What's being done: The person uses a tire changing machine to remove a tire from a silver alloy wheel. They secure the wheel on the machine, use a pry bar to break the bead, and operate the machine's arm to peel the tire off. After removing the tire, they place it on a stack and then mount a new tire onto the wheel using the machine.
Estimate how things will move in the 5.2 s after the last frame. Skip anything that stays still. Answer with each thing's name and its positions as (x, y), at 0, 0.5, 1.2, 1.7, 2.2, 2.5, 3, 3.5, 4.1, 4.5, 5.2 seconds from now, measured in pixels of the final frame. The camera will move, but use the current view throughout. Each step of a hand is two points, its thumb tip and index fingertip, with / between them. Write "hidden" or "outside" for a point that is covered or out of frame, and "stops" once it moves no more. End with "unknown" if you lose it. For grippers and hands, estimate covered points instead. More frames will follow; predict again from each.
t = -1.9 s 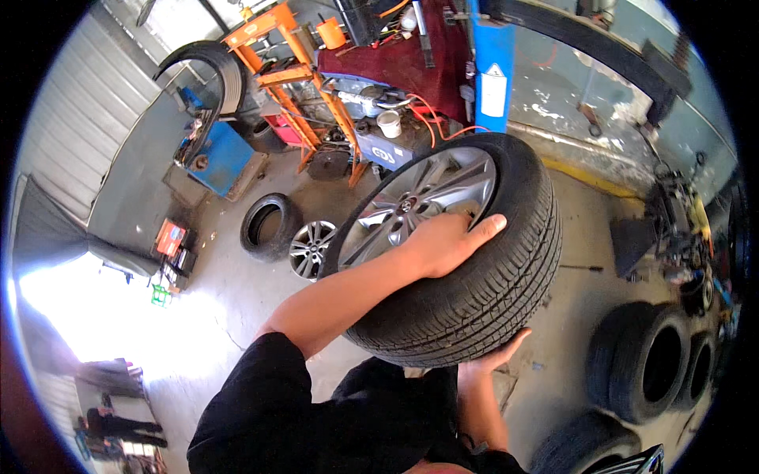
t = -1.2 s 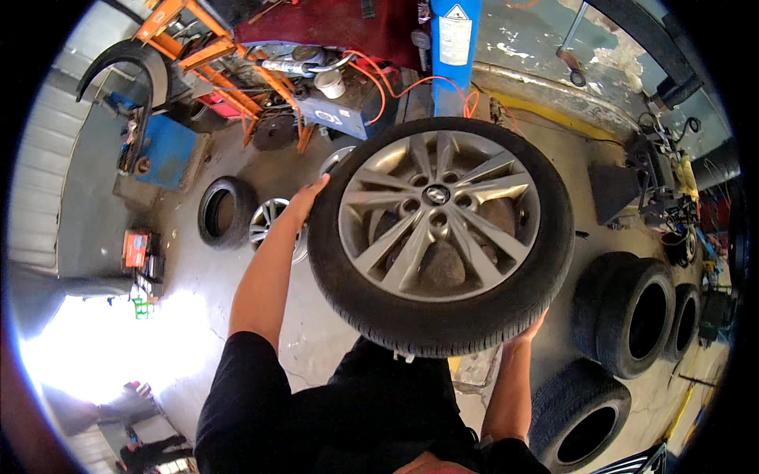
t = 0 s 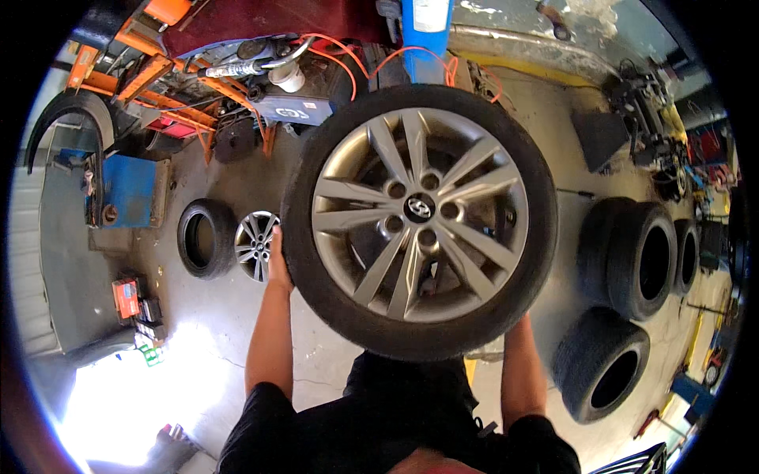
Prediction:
silver alloy wheel with black tire: (419, 217) (434, 222) (444, 227) (433, 218) (439, 217) (444, 220) (447, 219) (446, 221) (448, 226) (495, 259) (463, 229)
left hand: (280, 227)/(294, 223) (308, 240)/(282, 232) (303, 240)/(300, 232) (311, 253)/(297, 244) (321, 258)/(294, 245) (353, 264)/(333, 234) (352, 262)/(338, 232) (359, 264)/(344, 233) (368, 276)/(359, 244) (507, 336)/(533, 310) (505, 339)/(526, 322)
right hand: (543, 278)/(529, 264) (550, 262)/(517, 250) (556, 250)/(521, 254) (556, 242)/(523, 241) (560, 235)/(527, 230) (559, 239)/(527, 235) (565, 236)/(543, 238) (557, 229)/(566, 227) (548, 239)/(567, 237) (528, 324)/(530, 310) (519, 284)/(548, 263)

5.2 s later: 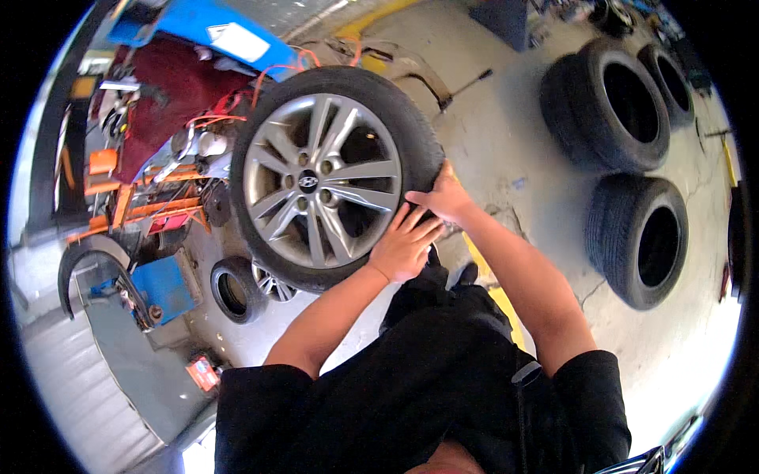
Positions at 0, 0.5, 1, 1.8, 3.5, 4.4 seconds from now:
silver alloy wheel with black tire: (326, 179) (322, 182) (322, 177) (337, 157) (353, 133) (328, 206)
left hand: (429, 251)/(444, 227) (354, 294)/(379, 279) (357, 296)/(381, 287) (324, 276)/(347, 266) (327, 170)/(312, 139) (313, 247)/(293, 213)
right hand: (410, 195)/(451, 161) (394, 218)/(405, 172) (403, 218)/(393, 186) (324, 280)/(320, 239) (375, 144)/(410, 125) (347, 235)/(384, 200)

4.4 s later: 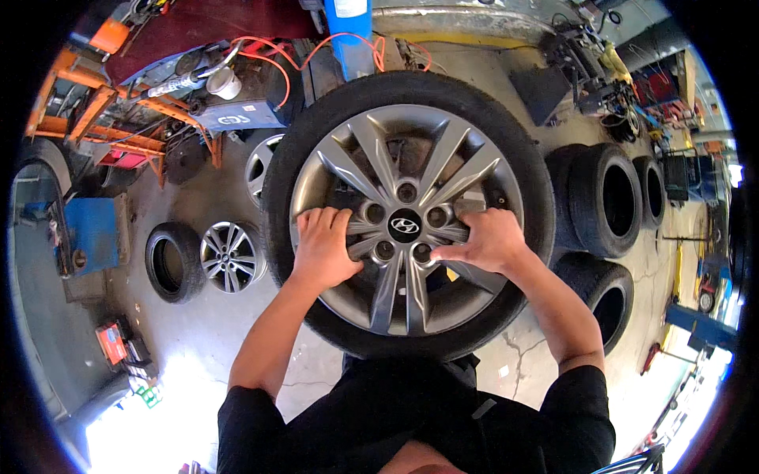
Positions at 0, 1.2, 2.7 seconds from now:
silver alloy wheel with black tire: (406, 219) (381, 223) (388, 215)
left hand: (357, 260)/(348, 213) (295, 293)/(313, 284) (319, 296)/(332, 275)
right hand: (435, 260)/(471, 233) (495, 246)/(501, 236) (494, 274)/(474, 258)

